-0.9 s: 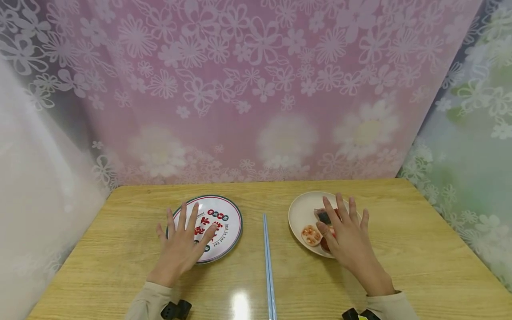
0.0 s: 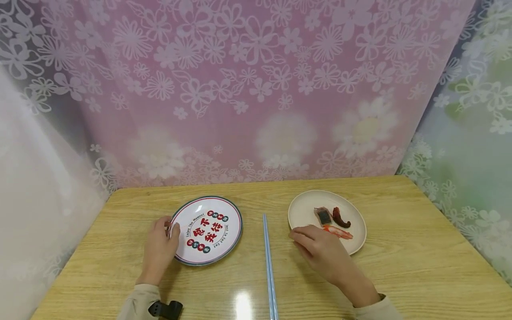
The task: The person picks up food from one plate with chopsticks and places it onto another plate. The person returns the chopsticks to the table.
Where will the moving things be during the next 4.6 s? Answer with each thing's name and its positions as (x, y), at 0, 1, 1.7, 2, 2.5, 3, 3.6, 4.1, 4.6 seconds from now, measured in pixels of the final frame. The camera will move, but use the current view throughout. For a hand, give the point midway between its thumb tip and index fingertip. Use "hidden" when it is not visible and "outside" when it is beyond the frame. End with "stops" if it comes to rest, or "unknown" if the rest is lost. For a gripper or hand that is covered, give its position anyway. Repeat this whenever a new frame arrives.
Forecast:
pair of light blue chopsticks: (270, 267) (270, 268) (268, 269) (270, 265) (273, 261) (287, 248) (318, 230) (347, 222) (352, 222)
left hand: (180, 221) (173, 229) stops
right hand: (296, 239) (274, 283) (268, 286) (271, 279) (271, 265) (287, 246) (317, 227) (346, 215) (352, 215)

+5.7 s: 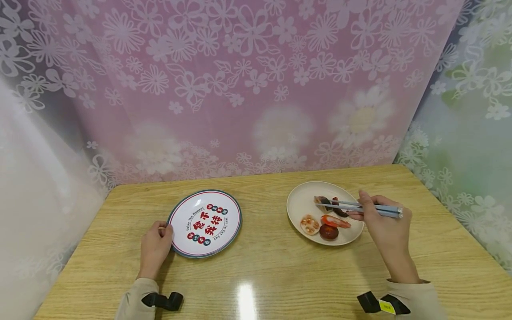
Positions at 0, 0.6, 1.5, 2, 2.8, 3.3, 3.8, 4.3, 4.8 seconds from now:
pair of light blue chopsticks: (357, 207) (377, 205) (372, 207) (368, 205) (364, 206) (359, 204) (352, 204) (343, 203) (330, 203)
sushi piece with seaweed band: (323, 203) (325, 198) (317, 196) (312, 193) (309, 190) (304, 190) (299, 190) (291, 190) (279, 190)
right hand: (362, 196) (389, 192) (385, 195) (382, 197) (380, 199) (376, 197) (368, 197) (361, 196) (348, 196)

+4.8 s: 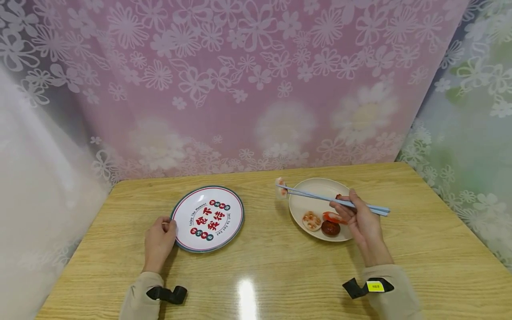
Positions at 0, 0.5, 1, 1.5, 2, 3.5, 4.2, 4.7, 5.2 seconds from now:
pair of light blue chopsticks: (332, 200) (321, 200) (310, 200) (302, 200) (290, 202) (253, 212) (247, 216) stops
sushi piece with seaweed band: (282, 187) (271, 189) (261, 190) (255, 192) (244, 195) (227, 203) stops
right hand: (350, 193) (339, 192) (328, 192) (321, 192) (309, 195) (261, 207) (254, 214) stops

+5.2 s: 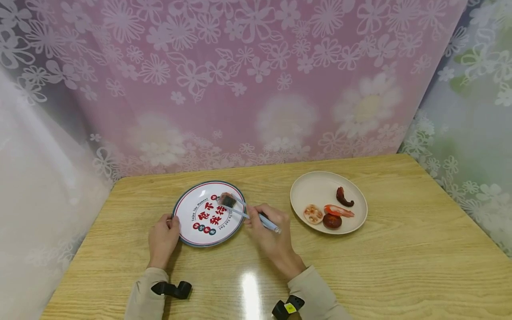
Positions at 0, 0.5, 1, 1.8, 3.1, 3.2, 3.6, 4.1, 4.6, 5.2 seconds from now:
pair of light blue chopsticks: (248, 213) (250, 210) (270, 203) (293, 197) (362, 187) (367, 188) (374, 191) (371, 194) (369, 193) (364, 190)
dark red octopus tentacle: (342, 198) (342, 198) (342, 198) (342, 198) (342, 198) (342, 198) (342, 198) (343, 198) (333, 194) (320, 186)
right hand: (254, 213) (257, 210) (274, 199) (294, 190) (369, 178) (374, 178) (382, 181) (379, 182) (380, 178) (378, 176)

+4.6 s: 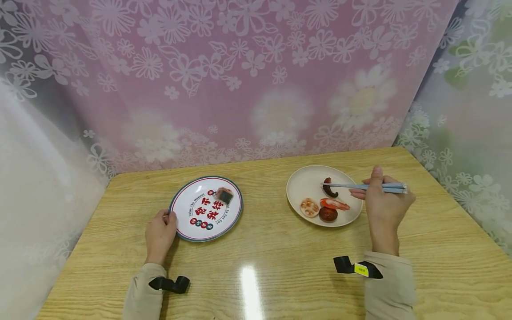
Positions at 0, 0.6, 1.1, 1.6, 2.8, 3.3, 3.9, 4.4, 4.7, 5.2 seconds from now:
pair of light blue chopsticks: (364, 187) (359, 184) (357, 183) (351, 182) (333, 180) (322, 180) (309, 182) (297, 177) (290, 177) (276, 183)
dark red octopus tentacle: (328, 188) (315, 180) (308, 179) (303, 178) (283, 178) (274, 179) (263, 182) (254, 178) (247, 178) (235, 184)
right hand: (374, 171) (373, 170) (369, 168) (364, 168) (346, 167) (334, 167) (321, 168) (310, 163) (303, 163) (289, 170)

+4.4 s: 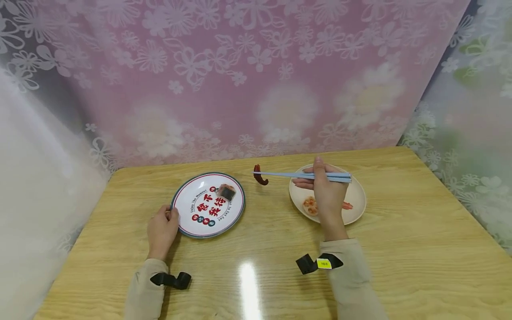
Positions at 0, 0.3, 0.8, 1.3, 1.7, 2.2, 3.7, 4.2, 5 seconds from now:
pair of light blue chopsticks: (302, 176) (295, 175) (280, 181) (271, 183) (264, 184) (260, 181) (225, 197) (229, 196) (242, 194)
dark red octopus tentacle: (258, 176) (252, 176) (239, 182) (232, 183) (226, 182) (224, 178) (200, 190) (204, 189) (204, 190)
right hand: (315, 162) (308, 161) (294, 168) (284, 171) (279, 172) (274, 170) (232, 193) (237, 192) (252, 187)

